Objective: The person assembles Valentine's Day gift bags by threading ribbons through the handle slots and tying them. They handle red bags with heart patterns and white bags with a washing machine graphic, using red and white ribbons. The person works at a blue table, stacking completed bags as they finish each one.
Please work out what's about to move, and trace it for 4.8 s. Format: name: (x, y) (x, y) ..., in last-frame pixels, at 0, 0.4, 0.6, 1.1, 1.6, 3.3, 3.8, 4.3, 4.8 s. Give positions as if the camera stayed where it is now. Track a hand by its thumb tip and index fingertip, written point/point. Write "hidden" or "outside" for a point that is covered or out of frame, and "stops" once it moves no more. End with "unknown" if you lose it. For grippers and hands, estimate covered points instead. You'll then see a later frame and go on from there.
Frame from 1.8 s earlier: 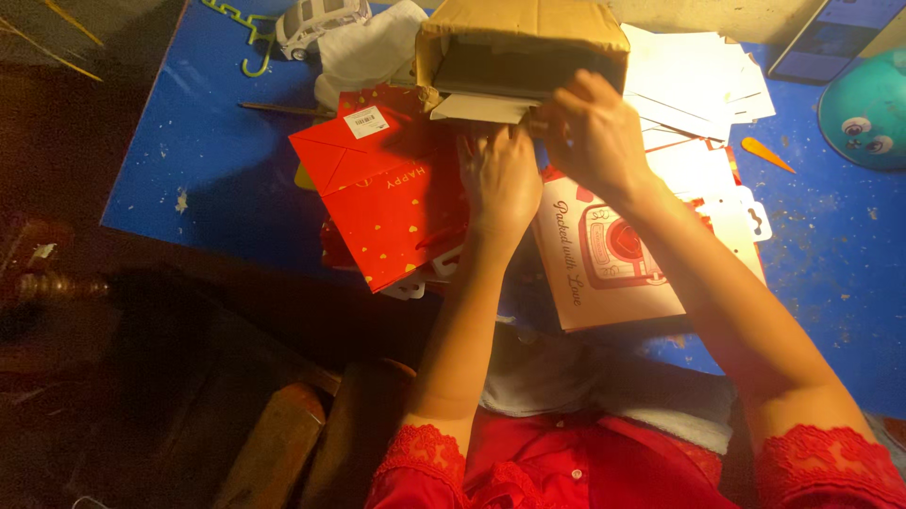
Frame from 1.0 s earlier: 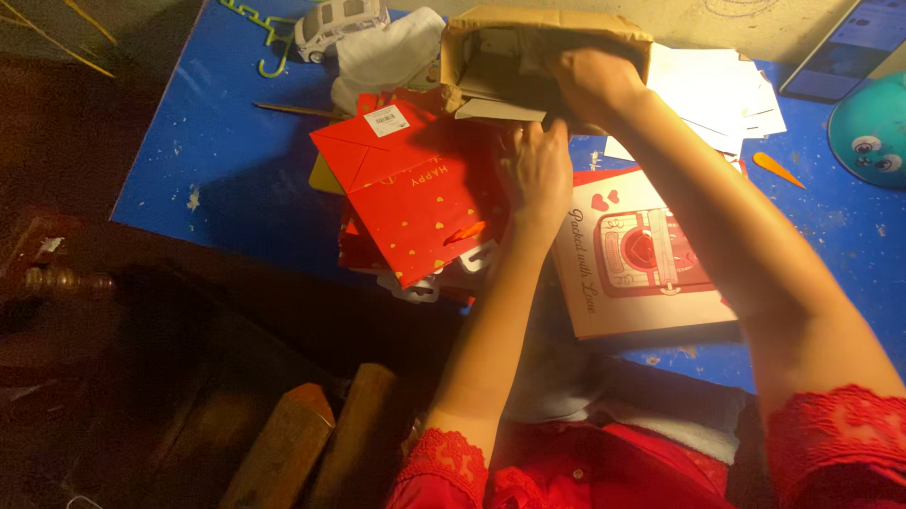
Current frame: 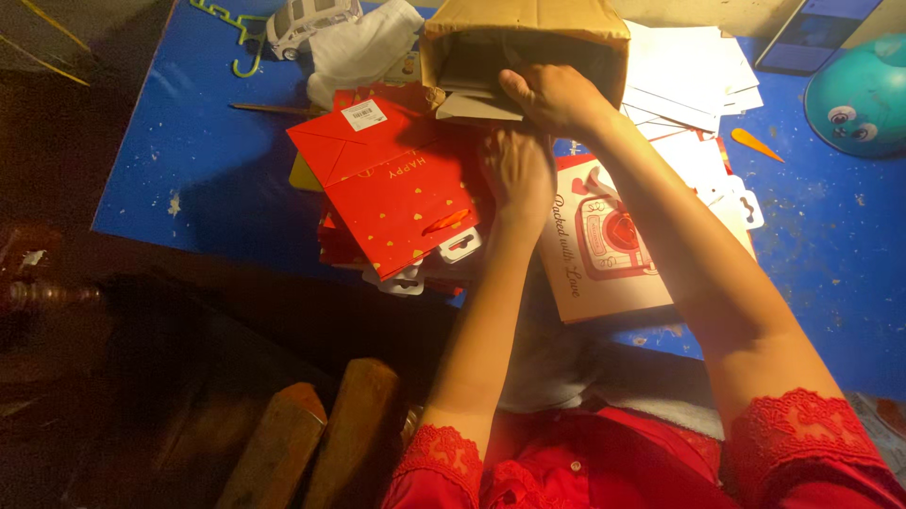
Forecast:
brown cardboard box: (525, 59) (529, 59) (527, 64) (524, 66) (535, 66) (539, 67) (502, 71) (518, 34) (519, 60)
white ribbon: (560, 59) (610, 49) (659, 126) (597, 158) (597, 158) (597, 158) (597, 158) (597, 158) hidden
bunch of white ribbons: hidden hidden hidden hidden hidden hidden hidden (626, 79) (687, 128)
left hand: (554, 123)/(533, 118) (561, 118)/(556, 107) (559, 118)/(556, 95) (552, 122)/(544, 125) (548, 138)/(550, 115) (561, 129)/(558, 129) (579, 88)/(569, 74) (563, 23)/outside (632, 63)/(630, 10)
right hand: (503, 79)/(529, 99) (716, 71)/(690, 82) (770, 67)/(736, 118) (551, 110)/(509, 54) (476, 85)/(453, 67) (559, 79)/(563, 74) unknown

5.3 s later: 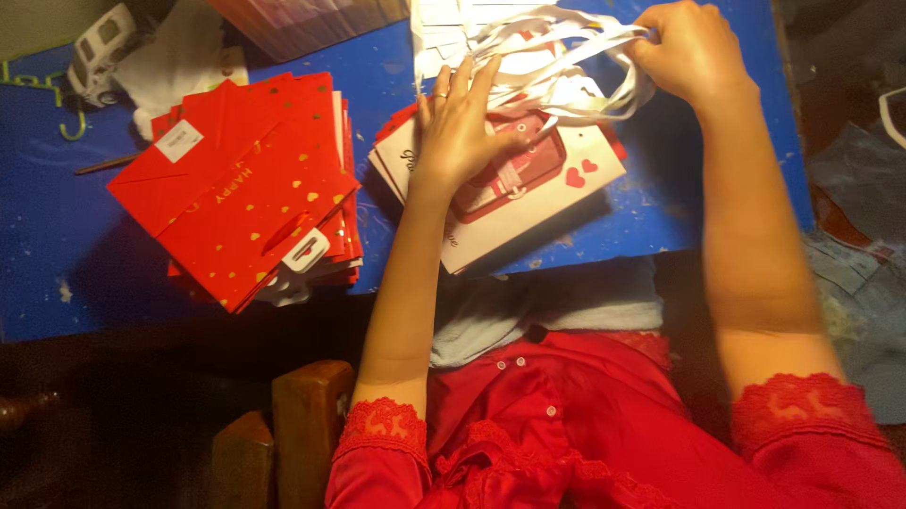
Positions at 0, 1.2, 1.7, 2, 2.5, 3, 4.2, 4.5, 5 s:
white 'Packed with Love' gift bag: (510, 173) (506, 144) (515, 153) (510, 156) (501, 192) (501, 194) (486, 196) stops
bunch of white ribbons: (569, 64) (601, 50) (614, 56) (622, 52) (646, 100) stops
white ribbon handle: hidden hidden hidden hidden (592, 80) (612, 96) (609, 130) (610, 131) (551, 208)
left hand: (527, 144)/(495, 46) (539, 37)/(497, 6) (536, 61)/(501, 41) (531, 68)/(497, 59) (533, 115)/(507, 94) (618, 217)/(581, 151) (565, 229)/(559, 199) (563, 224)/(566, 212) (520, 201)/(522, 200)
right hand: (628, 45)/(635, 30) (573, 131)/(577, 100) (640, 108)/(654, 79) (644, 133)/(647, 102) (629, 179)/(617, 158) (679, 141)/(682, 141) (581, 228)/(579, 215) (581, 227)/(584, 216) (589, 203)/(585, 208)

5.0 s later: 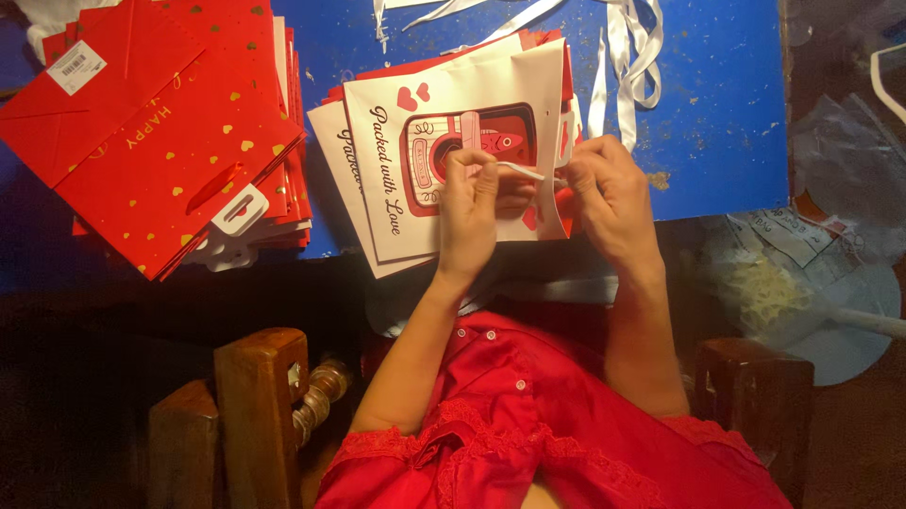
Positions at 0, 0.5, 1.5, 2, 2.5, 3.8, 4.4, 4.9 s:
white ribbon handle: (524, 171) (516, 166) (489, 193) (474, 195) (521, 181) (505, 172) (501, 166) (508, 174)
left hand: (491, 162)/(493, 161) (513, 174)/(517, 148) (404, 137)/(419, 108) (377, 125)/(392, 103) (521, 139)/(519, 141) (489, 107)/(506, 142) (499, 131)/(483, 147) (506, 137)/(494, 150)
right hand: (564, 167)/(560, 172) (556, 181)/(562, 179) (562, 204)/(549, 185) (562, 205)/(552, 187) (559, 183)/(570, 134) (550, 141)/(551, 114) (545, 128)/(540, 112) (544, 134)/(539, 116)

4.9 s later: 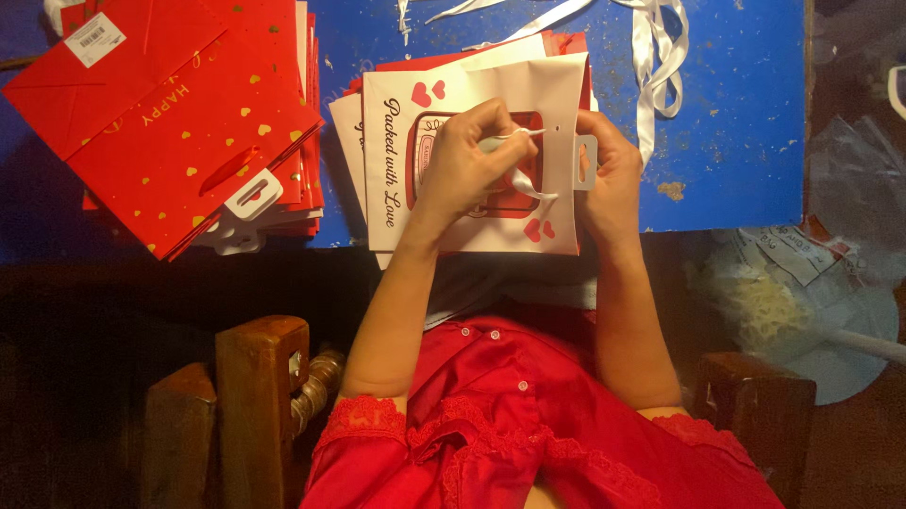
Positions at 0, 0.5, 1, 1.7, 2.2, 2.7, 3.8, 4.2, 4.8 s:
white 'Packed with Love' gift bag: (473, 158) (471, 156) (470, 159) (480, 160) (479, 163) (480, 164) (468, 158) (444, 163) (456, 193)
white ribbon handle: (520, 175) (524, 174) (524, 178) (523, 155) (539, 159) (546, 161) (526, 160) (503, 186) (545, 247)
left hand: (521, 138)/(509, 150) (536, 132)/(515, 146) (540, 126)/(527, 145) (508, 139)/(522, 153) (533, 176)/(545, 140) (535, 173)/(546, 144) (527, 188)/(531, 135) (492, 217)/(507, 153) (519, 270)/(545, 228)
right hand: (560, 138)/(555, 119) (547, 143)/(550, 117) (561, 143)/(558, 131) (617, 118)/(615, 118) (671, 119)/(655, 115) (705, 118)/(691, 113) (577, 165)/(552, 173) (542, 216)/(493, 213) (533, 204)/(553, 182)

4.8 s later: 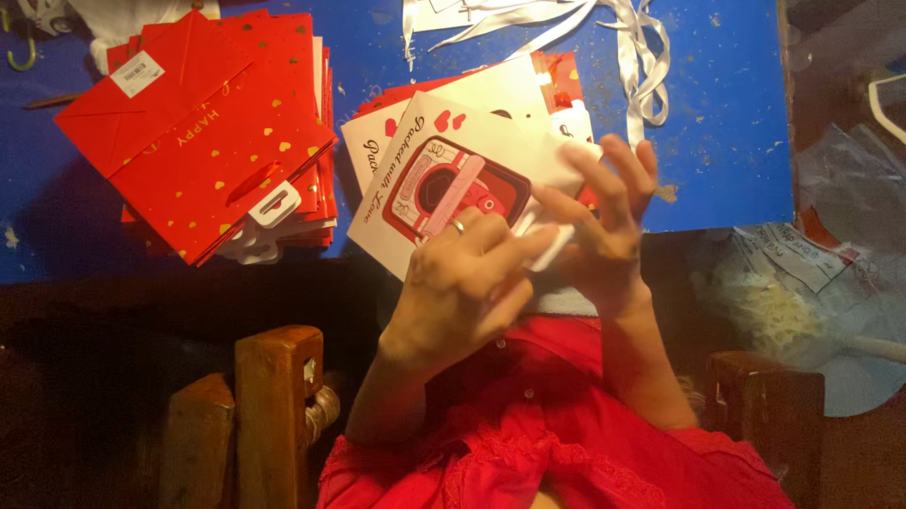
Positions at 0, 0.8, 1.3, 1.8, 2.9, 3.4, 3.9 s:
white 'Packed with Love' gift bag: (460, 198) (449, 177) (448, 177) (442, 174) (447, 176) (451, 172) (460, 174)
white ribbon handle: hidden (634, 147) (637, 140) (634, 119) (632, 120) (619, 133) (615, 134)
left hand: (521, 267)/(544, 224) (540, 204)/(525, 194) (552, 218)/(522, 187) (534, 221)/(521, 181) (531, 215)/(530, 184) (536, 200)/(528, 197) (536, 209)/(527, 203)
right hand: (534, 209)/(551, 186) (593, 199)/(585, 183) (633, 182)/(635, 171) (548, 198)/(548, 192) (547, 204)/(548, 191) (551, 204)/(554, 189) (550, 206)/(565, 169)

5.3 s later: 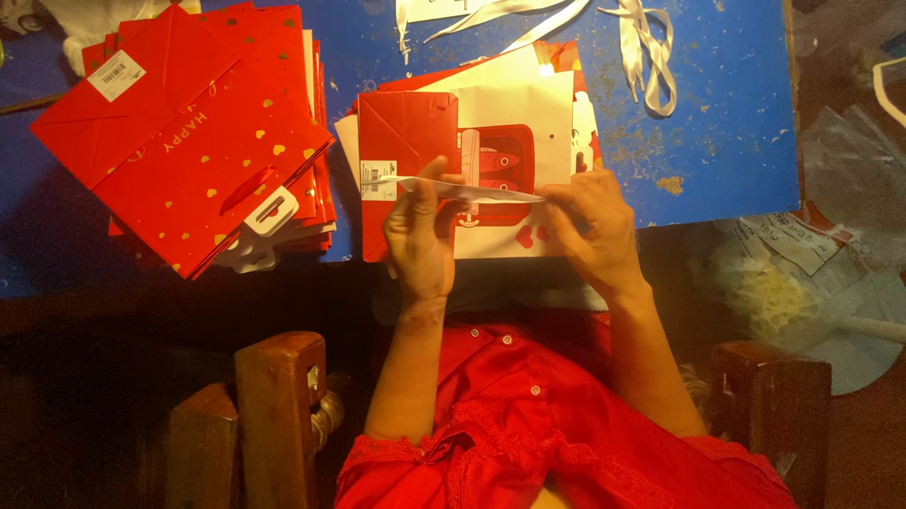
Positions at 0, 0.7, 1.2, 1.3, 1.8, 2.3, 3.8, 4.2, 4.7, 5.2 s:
white ribbon handle: (467, 191) (405, 226) (521, 207) (523, 207) (518, 227) (512, 185) (505, 167) (503, 169) (505, 174) (583, 141)
left hand: (420, 188)/(439, 170) (264, 228)/(248, 188) (523, 150)/(525, 126) (529, 149)/(529, 133) (515, 166)/(520, 156) (521, 165)/(518, 147) (493, 171)/(480, 152) (504, 196)/(491, 159) (510, 209)/(496, 156) (552, 211)/(508, 168)
right hand: (552, 212)/(546, 190) (554, 212)/(543, 187) (559, 185)/(586, 130) (556, 184)/(580, 130) (550, 196)/(544, 148) (543, 160)/(539, 144) (558, 151)/(570, 118) (546, 159)/(551, 135) (559, 155)/(557, 141) (643, 136)/(637, 127)

